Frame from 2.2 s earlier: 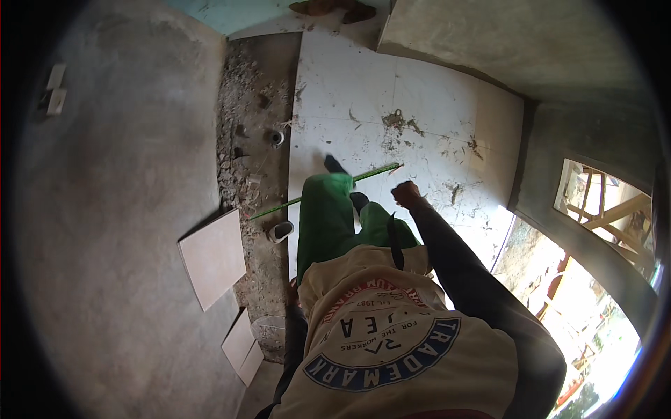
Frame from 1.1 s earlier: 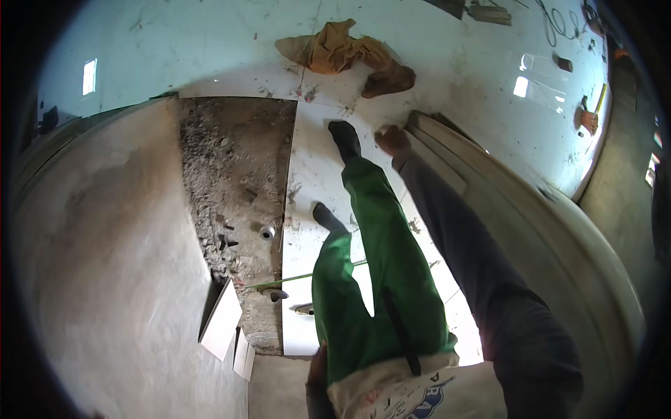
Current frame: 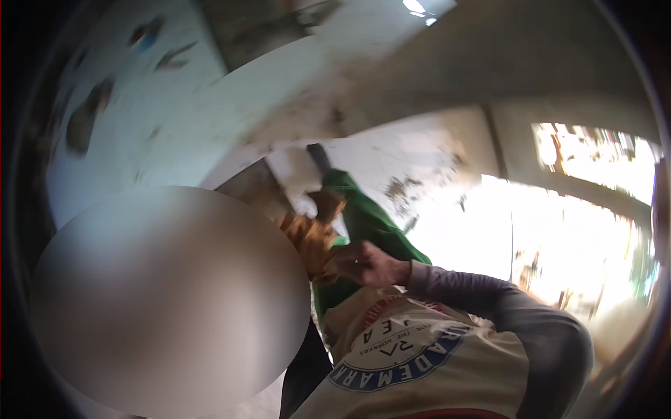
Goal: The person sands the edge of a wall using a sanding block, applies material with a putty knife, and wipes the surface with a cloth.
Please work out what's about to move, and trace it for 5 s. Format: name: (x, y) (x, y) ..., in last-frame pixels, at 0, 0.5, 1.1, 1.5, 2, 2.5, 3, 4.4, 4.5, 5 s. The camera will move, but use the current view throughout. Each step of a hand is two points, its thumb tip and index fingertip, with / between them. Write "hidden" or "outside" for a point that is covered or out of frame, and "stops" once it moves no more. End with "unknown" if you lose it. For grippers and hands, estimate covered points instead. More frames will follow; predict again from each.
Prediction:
orange-brown cloth: (311, 233) (364, 258) (502, 278) (503, 292) (517, 308) (498, 312) (476, 301) (466, 283) (465, 283) (462, 288)
left hand: (278, 244)/(288, 232) (390, 250)/(390, 245) (517, 291)/(512, 282) (512, 269)/(508, 268) (551, 281)/(548, 279) (530, 296)/(527, 294) (500, 289)/(498, 289) (472, 280)/(471, 284) (471, 280)/(469, 284) (468, 292)/(470, 297)
right hand: (337, 270)/(329, 271) (442, 268)/(437, 261) (522, 294)/(523, 287) (523, 319)/(523, 316) (506, 342)/(502, 341) (483, 341)/(481, 339) (462, 331)/(458, 330) (473, 291)/(472, 291) (470, 292)/(470, 291) (465, 305)/(462, 309)

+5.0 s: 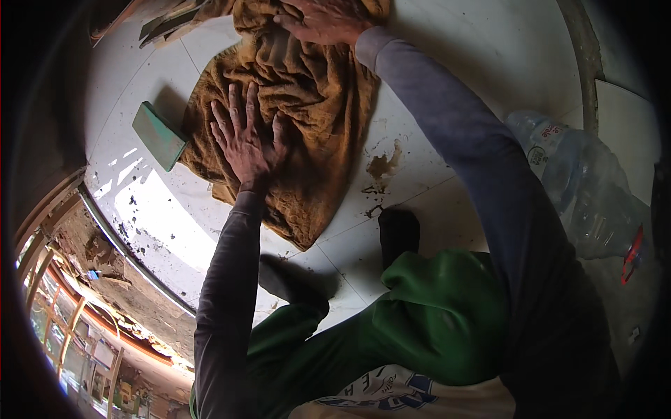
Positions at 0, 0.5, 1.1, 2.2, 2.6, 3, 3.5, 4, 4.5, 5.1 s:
orange-brown cloth: (290, 110) (371, 101) (394, 154) (409, 157) (445, 187) (457, 184) (468, 148) (471, 133) (417, 163) (379, 180)
large clear plastic water bottle with red handle: (577, 189) (577, 189) (577, 189) (577, 189) (577, 188) (588, 167) (590, 91) (581, 58) stops
left hand: (282, 115)/(252, 82) (351, 125)/(340, 84) (400, 173)/(399, 139) (334, 101)/(325, 88) (410, 130)/(393, 114) (397, 115)/(380, 102) (355, 106)/(353, 93) (162, 180)/(160, 170) (194, 229)/(189, 212) (250, 305)/(245, 288)
right hand: (277, 27)/(277, 1) (426, 79)/(448, 62) (425, 195)/(444, 181) (407, 183)/(419, 153) (484, 206)/(510, 205) (508, 165)/(532, 172) (552, 89)/(559, 87) (527, 84)/(545, 87) (393, 187)/(401, 155) (354, 214)/(348, 192)

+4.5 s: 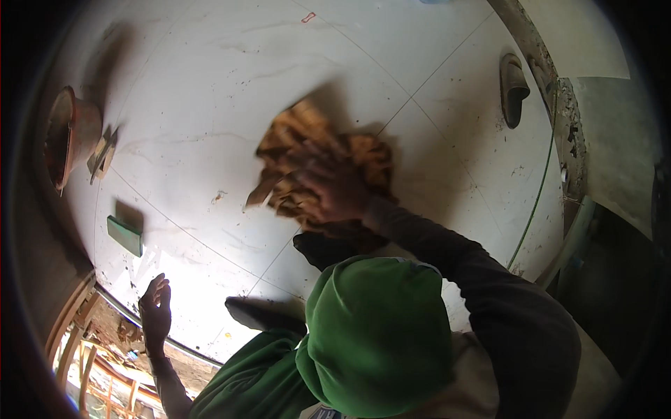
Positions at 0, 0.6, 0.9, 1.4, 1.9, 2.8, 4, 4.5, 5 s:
orange-brown cloth: (320, 173) (286, 204) (245, 187) (245, 211) (224, 217) (293, 177) (138, 329) (134, 281) (126, 255)
left hand: (165, 285)/(162, 274) (213, 334)/(208, 321) (230, 369)/(226, 358) (208, 365)/(214, 358) (153, 264)/(137, 253) (161, 211)/(161, 194) (134, 328)/(137, 316) (143, 305)/(139, 291) (125, 270)/(111, 255)
right hand: (307, 204)/(297, 173) (279, 240)/(268, 223) (218, 195)/(205, 177) (240, 220)/(230, 203) (226, 229)/(213, 217) (278, 160)/(287, 132) (114, 331)/(120, 308) (79, 219)/(82, 212) (94, 223)/(87, 218)

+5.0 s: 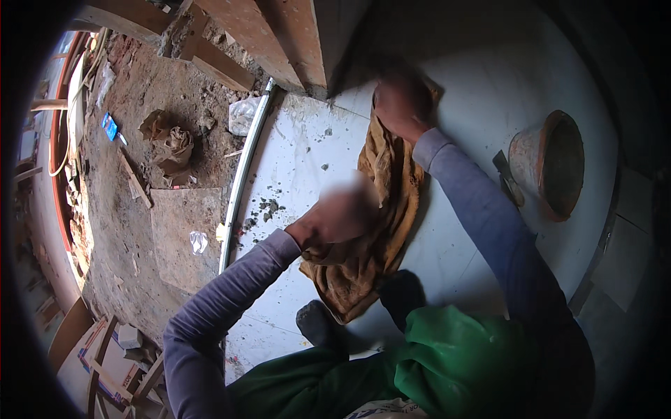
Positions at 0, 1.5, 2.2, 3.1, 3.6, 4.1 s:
orange-brown cloth: (380, 209) (364, 194) (358, 193) (358, 202) (348, 211) (343, 212)
left hand: (366, 219)/(377, 179) (287, 271)/(291, 251) (281, 270)/(282, 251) (256, 282)/(253, 266) (268, 275)/(266, 258) (270, 265)/(269, 247)
right hand: (376, 90)/(378, 68) (368, 118)/(357, 104) (356, 102)/(345, 89) (358, 122)/(339, 104) (325, 142)/(310, 120) (298, 132)/(297, 106)

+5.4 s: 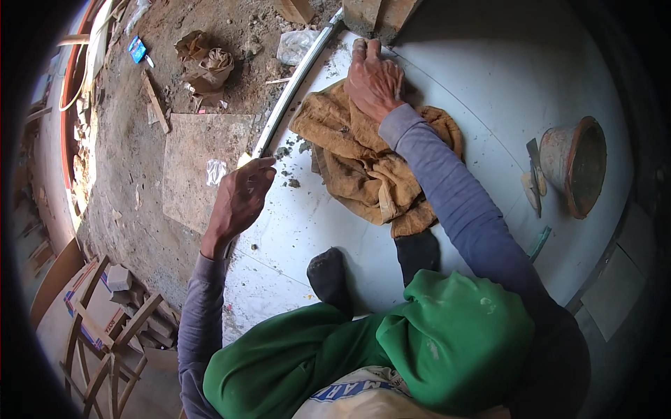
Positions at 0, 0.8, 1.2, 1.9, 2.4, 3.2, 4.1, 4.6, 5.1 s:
orange-brown cloth: (369, 157) (365, 154) (365, 156) (366, 157) (373, 157) (384, 168) (365, 224) (355, 236) (355, 236)
putty knife with wooden handle: (537, 166) (537, 166) (537, 166) (537, 166) (537, 166) (537, 166) (532, 159) (499, 136) outside
left hand: (271, 173)/(272, 161) (269, 185)/(270, 170) (283, 178)/(283, 164) (286, 182)/(286, 167) (282, 191)/(283, 177) (300, 168)/(306, 152) (328, 254)/(329, 243) (264, 169)/(263, 158) (269, 211)/(280, 210)
right hand: (361, 66)/(368, 46) (339, 63)/(343, 39) (337, 62)/(345, 35) (345, 64)/(357, 38) (394, 71)/(401, 53) (403, 100)/(396, 78) (534, 187)/(537, 181) (498, 159)/(500, 151) outside

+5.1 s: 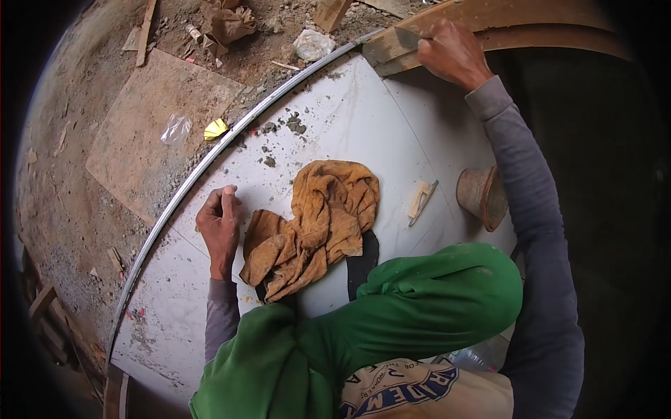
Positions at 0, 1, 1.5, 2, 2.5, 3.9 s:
putty knife with wooden handle: (415, 41) (392, 39) (400, 47) hidden hidden (368, 43)
left hand: (223, 189)/(230, 193) (224, 203)/(231, 212) stops
right hand: (437, 41)/(437, 38) (403, 32)/(413, 30) (393, 36)/(407, 35) (387, 33)/(399, 26) (377, 32)/(388, 24) (379, 21)/(391, 19)

